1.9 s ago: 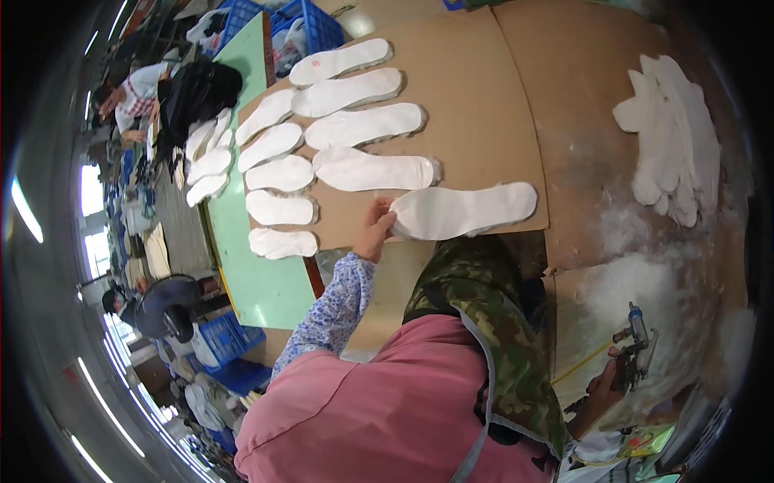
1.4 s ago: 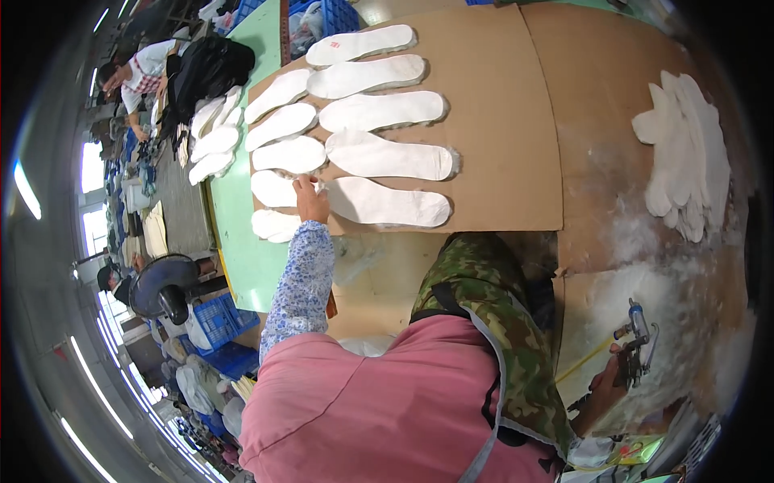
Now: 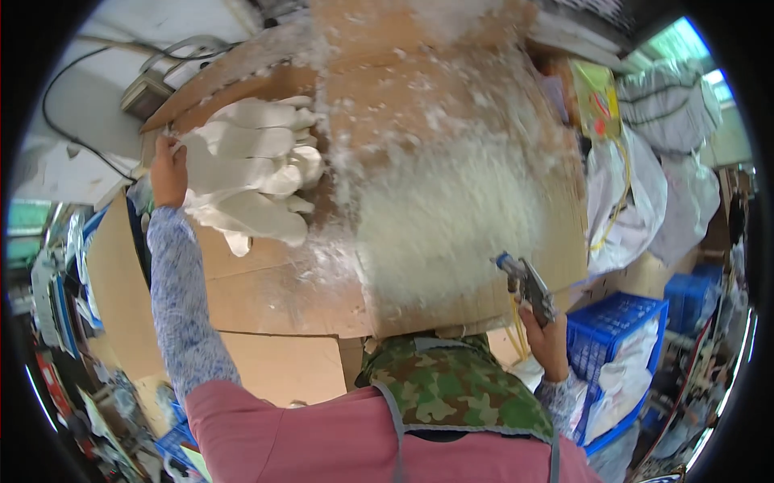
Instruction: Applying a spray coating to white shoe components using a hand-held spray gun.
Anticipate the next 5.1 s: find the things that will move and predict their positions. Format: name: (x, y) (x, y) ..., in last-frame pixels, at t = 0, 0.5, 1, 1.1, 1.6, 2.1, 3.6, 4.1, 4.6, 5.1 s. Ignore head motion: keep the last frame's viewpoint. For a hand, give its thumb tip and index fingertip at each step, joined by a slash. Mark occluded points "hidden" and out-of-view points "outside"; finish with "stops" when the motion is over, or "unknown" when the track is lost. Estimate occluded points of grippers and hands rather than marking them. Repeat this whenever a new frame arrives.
metal spray gun with blue nozzle: (530, 285) (533, 290) (512, 280) (526, 277) (562, 285) (560, 266) (505, 280) (481, 288) (493, 292) (519, 287)
white insole: (230, 176) (472, 218) (460, 224) (457, 231) stops
left hand: (182, 149)/(176, 139) (417, 216)/(424, 196) (445, 267)/(458, 249) (465, 262)/(478, 245) (498, 235)/(513, 221) (489, 243)/(503, 225) (406, 273)/(414, 252) (399, 257)/(394, 242) stops
right hand: (524, 313)/(526, 301) (531, 316)/(534, 300) (515, 309)/(519, 291) (522, 306)/(526, 291) (553, 308)/(554, 296) (553, 292)/(554, 277) (506, 305)/(512, 291) (486, 316)/(490, 299) (498, 318)/(503, 303) (519, 312)/(526, 296)

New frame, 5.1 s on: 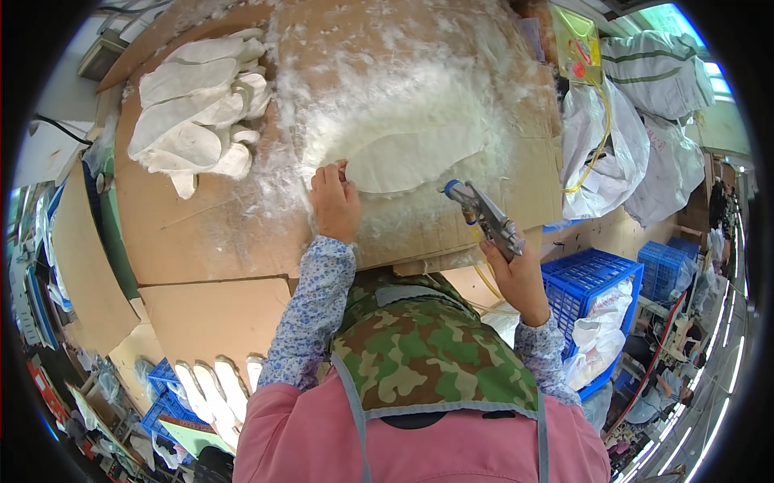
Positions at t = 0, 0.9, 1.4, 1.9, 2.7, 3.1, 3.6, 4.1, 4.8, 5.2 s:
metal spray gun with blue nozzle: (484, 216) (527, 198) (529, 201) (519, 201) (429, 169) (440, 176) (437, 199) (497, 232) (511, 239) (497, 245)
white insole: (414, 157) (414, 157) (417, 156) (314, 200) (177, 298) (176, 310) (160, 322) stops
white insole: hidden hidden hidden hidden hidden hidden hidden (208, 104) (411, 95) (391, 171)
left hand: (346, 184)/(345, 165) (347, 182)/(342, 169) (349, 176)/(341, 168) (277, 229)/(266, 217) (166, 339)/(163, 337) (174, 361)/(169, 357) (155, 246)/(154, 235) (152, 132)/(145, 127) (334, 84)/(317, 63) (318, 192)/(299, 173)
right hand: (485, 244)/(492, 227) (521, 225)/(527, 214) (523, 228)/(528, 219) (520, 239)/(519, 216) (451, 205)/(442, 183) (451, 209)/(442, 188) (452, 242)/(447, 221) (495, 269)/(496, 248) (505, 267)/(506, 249) (499, 271)/(501, 251)

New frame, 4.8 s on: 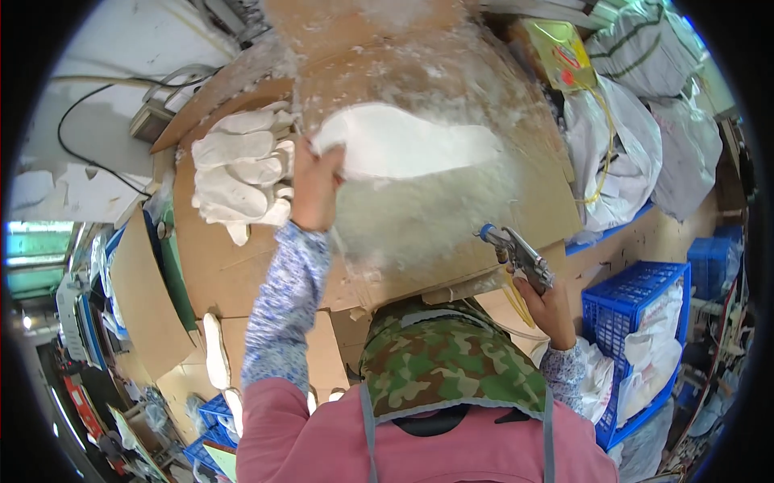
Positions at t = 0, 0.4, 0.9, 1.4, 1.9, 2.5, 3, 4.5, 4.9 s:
metal spray gun with blue nozzle: (520, 255) (509, 262) (497, 232) (519, 226) (502, 237) (443, 252) (426, 257) (506, 246) (467, 260)
white insole: (405, 144) (411, 211) (411, 211) (411, 211) (411, 211) (411, 211) (411, 211) (411, 211) (417, 209)
left hand: (340, 146)/(327, 131) (351, 235)/(334, 220) (437, 231)/(454, 209) (438, 233)/(456, 209) (414, 246)/(422, 221) (372, 267)/(377, 241) (372, 268)/(378, 244) (351, 230)/(345, 218) (349, 229)/(344, 218)
right hand: (517, 281)/(517, 264) (513, 286)/(515, 268) (500, 257)/(503, 239) (516, 248)/(519, 238) (502, 262)/(507, 252) (452, 277)/(456, 260) (435, 282)/(437, 264) (504, 273)/(510, 262) (476, 285)/(479, 268)

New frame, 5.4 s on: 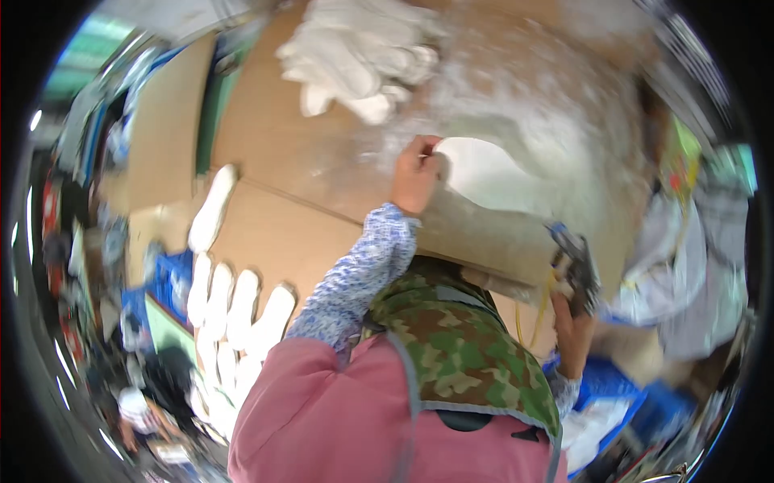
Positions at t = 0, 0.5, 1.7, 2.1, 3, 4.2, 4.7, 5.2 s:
metal spray gun with blue nozzle: (576, 266) (550, 226) (554, 252) (562, 259) (548, 259) (571, 277) (569, 266) (578, 273)
white insole: (498, 178) (267, 197) (239, 217) stops
white insole: hidden hidden (362, 74) (361, 51) (500, 187) stops
left hand: (435, 159)/(440, 145) (237, 231)/(229, 226) (320, 32)/(310, 27) (350, 19)/(352, 8) (436, 173)/(440, 149) (513, 224)/(536, 215) (513, 228)/(541, 220) (516, 229)/(543, 221)
right hand: (558, 293)/(565, 282) (544, 258)/(549, 239) (547, 273)/(552, 263) (552, 281)/(555, 273) (543, 283)/(552, 266) (558, 298)/(567, 286) (558, 288)/(568, 277) (565, 293)/(574, 287)

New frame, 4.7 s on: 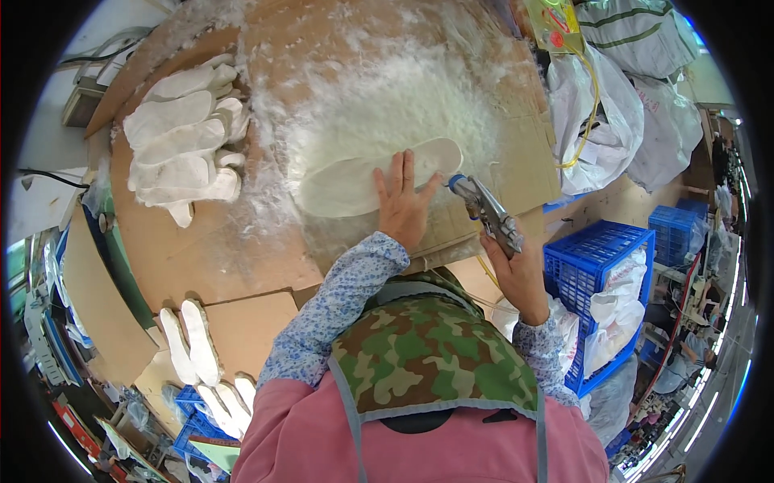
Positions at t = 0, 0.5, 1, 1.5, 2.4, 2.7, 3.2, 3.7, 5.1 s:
metal spray gun with blue nozzle: (486, 211) (500, 210) (501, 216) (452, 225) (402, 245) (436, 234) (416, 245) (468, 232) (505, 227)
left hand: (415, 200)/(437, 175) (418, 200)/(440, 175) (417, 202)/(438, 177) (368, 220)/(382, 193) (332, 244)/(341, 215) (334, 243)/(341, 215) unknown
right hand: (487, 240)/(492, 222) (499, 238)/(505, 225) (499, 242)/(508, 231) (458, 253)/(465, 235) (417, 271)/(417, 250) (443, 263)/(446, 244) (430, 271)/(431, 250) (472, 262)/(477, 244) (503, 260)/(506, 245)

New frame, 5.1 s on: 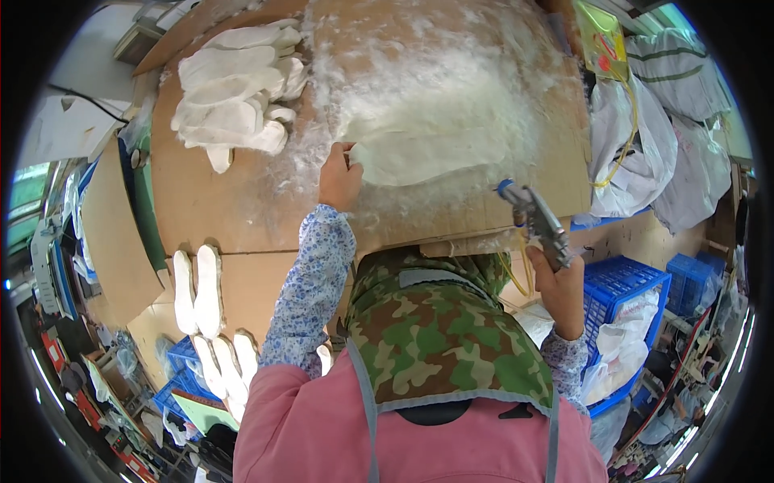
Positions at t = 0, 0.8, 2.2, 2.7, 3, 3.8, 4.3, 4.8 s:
metal spray gun with blue nozzle: (537, 221) (495, 161) (528, 203) (522, 194) (530, 195) (527, 191) (537, 184) (533, 173)
white insole: (428, 152) (243, 277) (231, 294) stops
white insole: hidden hidden (247, 59) (229, 45) outside (410, 135) (411, 144) (411, 144)
left hand: (353, 166)/(350, 148) (237, 324)/(217, 320) (199, 66)/(183, 67) (193, 36)/(195, 34) outside (417, 161)/(433, 136) (446, 164)/(458, 141) (466, 157)/(479, 132)
right hand: (530, 253)/(534, 239) (502, 196)/(497, 178) (527, 231)/(529, 219) (520, 217)/(521, 206) (531, 222)/(532, 214) (527, 224)/(529, 211) (534, 210)/(535, 200) (531, 200)/(533, 191)

